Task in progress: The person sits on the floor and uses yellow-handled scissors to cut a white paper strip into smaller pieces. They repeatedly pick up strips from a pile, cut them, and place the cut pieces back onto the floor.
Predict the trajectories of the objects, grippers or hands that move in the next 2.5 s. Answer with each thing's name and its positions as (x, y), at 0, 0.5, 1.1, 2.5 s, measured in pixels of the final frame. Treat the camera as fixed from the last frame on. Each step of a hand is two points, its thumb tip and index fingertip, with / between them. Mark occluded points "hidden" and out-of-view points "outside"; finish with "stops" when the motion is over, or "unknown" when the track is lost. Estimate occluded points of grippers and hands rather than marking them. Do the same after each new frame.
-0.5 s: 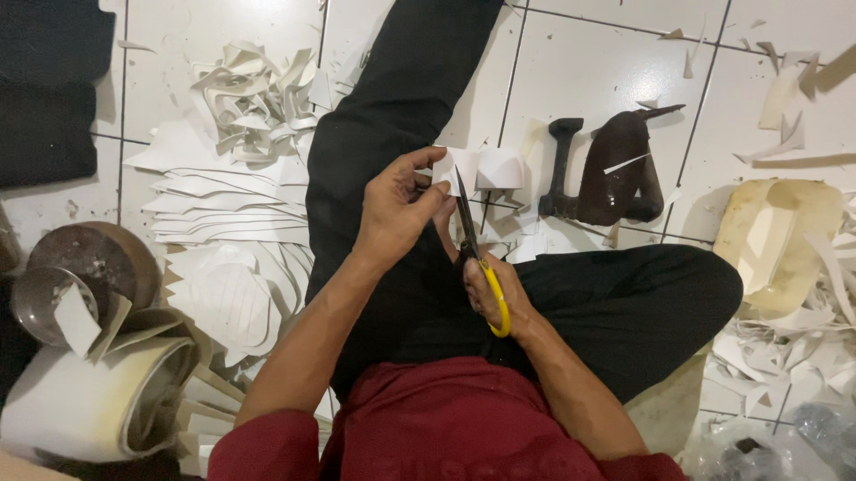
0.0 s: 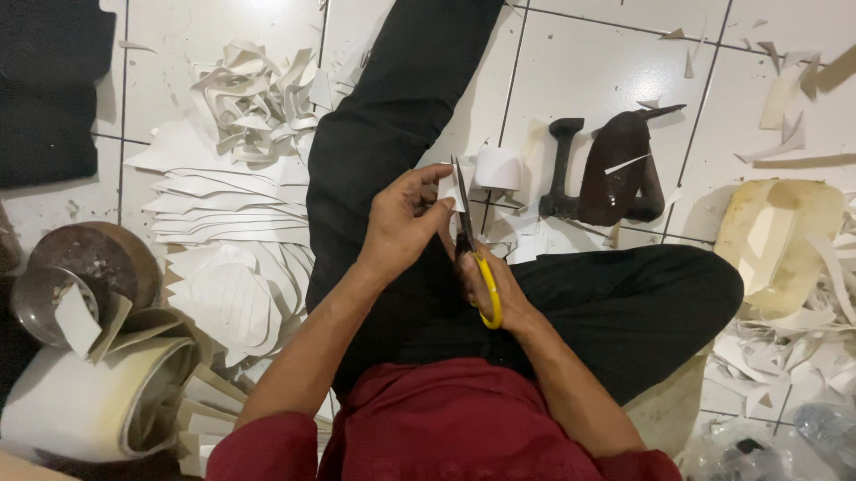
yellow-handled scissors: (472, 250) (534, 260) (514, 243) (477, 269)
small white paper strip: (451, 191) (461, 186) hidden (459, 158)
left hand: (450, 204)/(449, 172) (464, 202)/(467, 181) (432, 166)/(429, 131) (449, 174)/(449, 137)
right hand: (463, 253)/(462, 275) (524, 257)/(509, 271) (499, 247)/(494, 265) (472, 274)/(455, 290)

